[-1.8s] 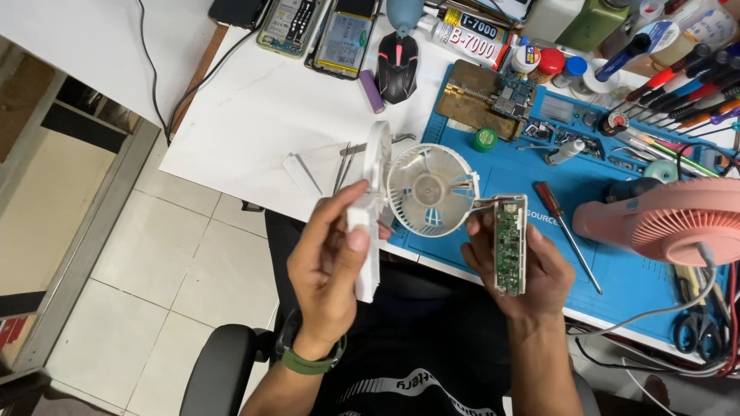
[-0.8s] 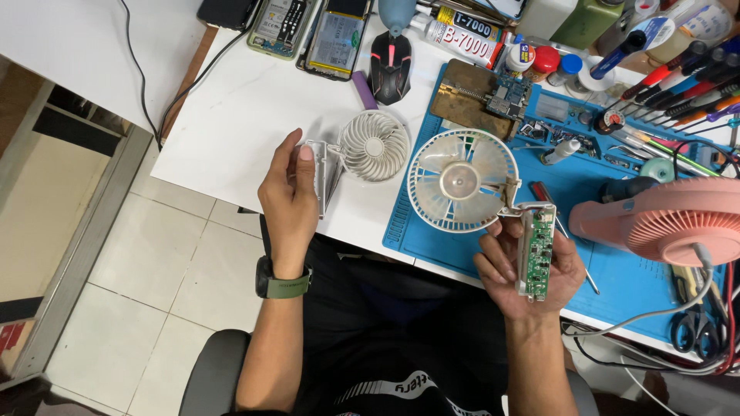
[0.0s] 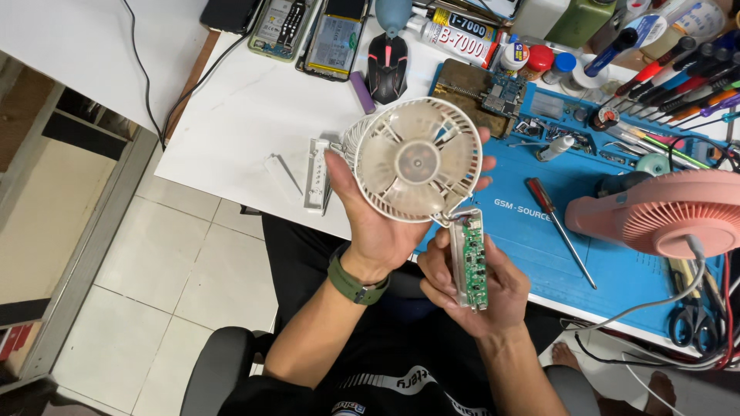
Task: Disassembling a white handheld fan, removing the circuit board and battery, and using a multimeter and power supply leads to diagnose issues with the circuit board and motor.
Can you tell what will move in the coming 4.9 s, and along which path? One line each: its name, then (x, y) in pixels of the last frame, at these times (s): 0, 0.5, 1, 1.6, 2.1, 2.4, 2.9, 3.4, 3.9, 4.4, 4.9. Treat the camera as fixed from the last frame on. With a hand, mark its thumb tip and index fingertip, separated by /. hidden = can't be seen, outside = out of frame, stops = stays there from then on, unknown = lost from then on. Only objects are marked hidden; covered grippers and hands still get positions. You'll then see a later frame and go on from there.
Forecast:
white handheld fan body with circuit board: (436, 194) (453, 191) (481, 198) (456, 233) (467, 222) (464, 222) (461, 204) (465, 202) (465, 202) (468, 215) (468, 214)
left hand: (328, 164)/(454, 123) (373, 123)/(467, 119) (382, 144)/(496, 141) (351, 200)/(426, 157) (378, 196)/(484, 167) (360, 189)/(455, 137) (368, 154)/(461, 120) (377, 152)/(495, 130) (378, 152)/(508, 134) (375, 166)/(506, 146) (376, 166)/(506, 152)
right hand: (487, 243)/(441, 252) (481, 262)/(426, 255) (490, 278)/(433, 263) (474, 307)/(438, 292) (491, 302)/(452, 287) (489, 307)/(448, 303) (489, 298)/(449, 313) (493, 297)/(449, 306) (499, 303)/(464, 331) (508, 321)/(474, 362) (508, 325)/(479, 359)

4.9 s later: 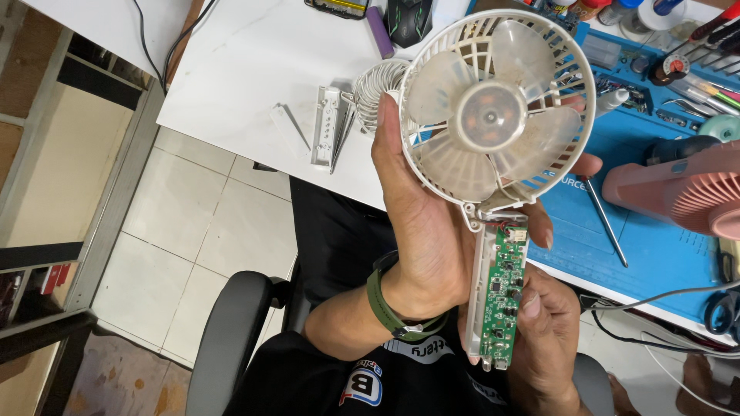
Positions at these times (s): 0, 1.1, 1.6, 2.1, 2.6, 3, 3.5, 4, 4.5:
white handheld fan body with circuit board: (493, 173) (495, 186) (496, 189) (490, 184) (427, 178) (428, 180) (508, 104) (434, 142) (240, 166)
left hand: (386, 111)/(548, 97) (376, 128)/(518, 115) (375, 130)/(509, 107) (366, 136)/(488, 85) (393, 273)/(368, 112) (426, 274)/(358, 123) (402, 109)/(469, 64) (431, 134)/(450, 114) (235, 163)/(292, 148)
right hand: (527, 302)/(489, 333) (523, 302)/(474, 312) (520, 303)/(474, 316) (542, 299)/(495, 292) (556, 260)/(557, 213) (574, 244)/(560, 210) (543, 220)/(592, 194) (482, 234)/(500, 225) (397, 137)/(396, 114)

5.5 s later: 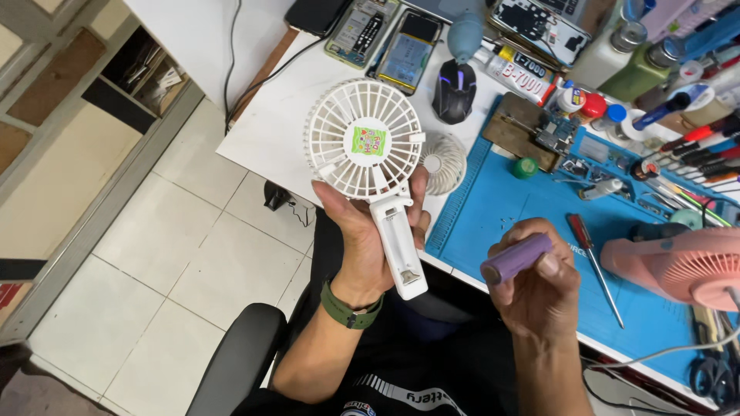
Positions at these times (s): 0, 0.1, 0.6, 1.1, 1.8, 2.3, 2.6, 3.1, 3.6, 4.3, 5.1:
white handheld fan body with circuit board: (377, 178) (401, 181) (523, 166) (503, 204) (508, 198) (504, 200) (501, 206) (480, 208) (470, 194) (486, 209) (520, 184)
purple cylindrical battery: (516, 258) (535, 268) (562, 299) (591, 316) (620, 288) (553, 302) (519, 281) (507, 296) (491, 280) (497, 287) hidden
left hand: (313, 200)/(417, 180) (338, 196)/(442, 181) (444, 181)/(573, 177) (413, 229)/(550, 216) (446, 202)/(540, 212) (417, 230)/(537, 224) (420, 233)/(530, 228) (411, 237)/(500, 215) (389, 204)/(506, 185) (408, 226)/(528, 223) (529, 240)/(497, 159)
right hand: (540, 265)/(513, 248) (555, 271)/(525, 256) (525, 319)/(573, 291) (596, 338)/(589, 302) (644, 299)/(600, 271) (506, 324)/(616, 312) (504, 295)/(529, 262) (500, 316)/(518, 290) (519, 340)/(515, 287) (492, 319)/(498, 305) (491, 308)/(517, 256)

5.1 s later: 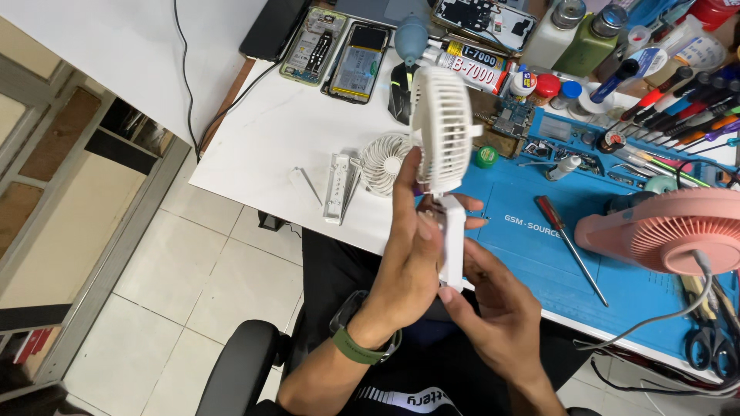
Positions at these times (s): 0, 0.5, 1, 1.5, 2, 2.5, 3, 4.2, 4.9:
white handheld fan body with circuit board: (446, 173) (441, 177) (491, 161) (462, 199) (463, 201) (463, 202) (469, 204) (477, 224) (474, 220)
left hand: (427, 227)/(420, 153) (405, 196)/(415, 153) (431, 154)/(467, 133) (395, 197)/(434, 160) (401, 199)/(435, 160) (399, 200)/(435, 165) (401, 204)/(432, 157) (415, 235)/(434, 166) (411, 219)/(427, 164)
right hand: (446, 299)/(466, 245) (484, 304)/(459, 254) (496, 294)/(470, 257) (479, 300)/(456, 289) (465, 317)/(450, 287) (463, 320)/(449, 288) (460, 320)/(451, 288) (470, 293)/(466, 285) (480, 288)/(470, 293)

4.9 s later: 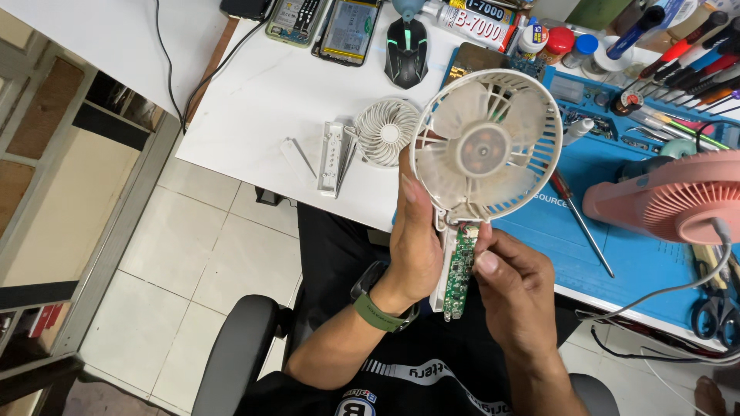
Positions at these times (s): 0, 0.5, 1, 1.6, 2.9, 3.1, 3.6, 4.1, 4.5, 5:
white handheld fan body with circuit board: (475, 190) (453, 179) (456, 180) (459, 183) (449, 178) (450, 179) (451, 178) (452, 178) (459, 176) (449, 172)
left hand: (406, 190)/(425, 130) (386, 173)/(470, 199) (394, 176)/(455, 158) (391, 176)/(440, 143) (375, 176)/(447, 170) (376, 173)/(463, 191) (380, 171)/(467, 208) (386, 161)/(467, 196) (404, 156)/(482, 184) (392, 154)/(469, 183)
right hand: (481, 262)/(470, 267) (454, 295)/(453, 268) (451, 292)/(458, 275) (455, 299)/(453, 271) (444, 344)/(458, 265) (443, 346)/(457, 265) (443, 349)/(458, 268) (440, 343)/(457, 272) (425, 323)/(471, 270) (440, 320)/(458, 266)

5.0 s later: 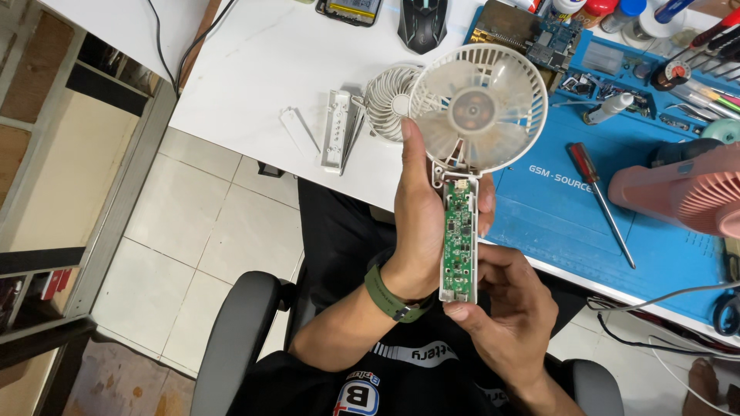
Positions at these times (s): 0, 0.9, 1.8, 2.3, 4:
white handheld fan body with circuit board: (468, 153) (471, 164) (483, 121) (486, 134) outside
left hand: (405, 130)/(491, 166) (404, 181)/(431, 116) (409, 131)/(495, 162) (437, 141)/(489, 205) outside/(689, 28)
right hand: (450, 313)/(471, 255) (481, 322)/(460, 253) (501, 349)/(482, 330) (659, 396)/(645, 384) outside

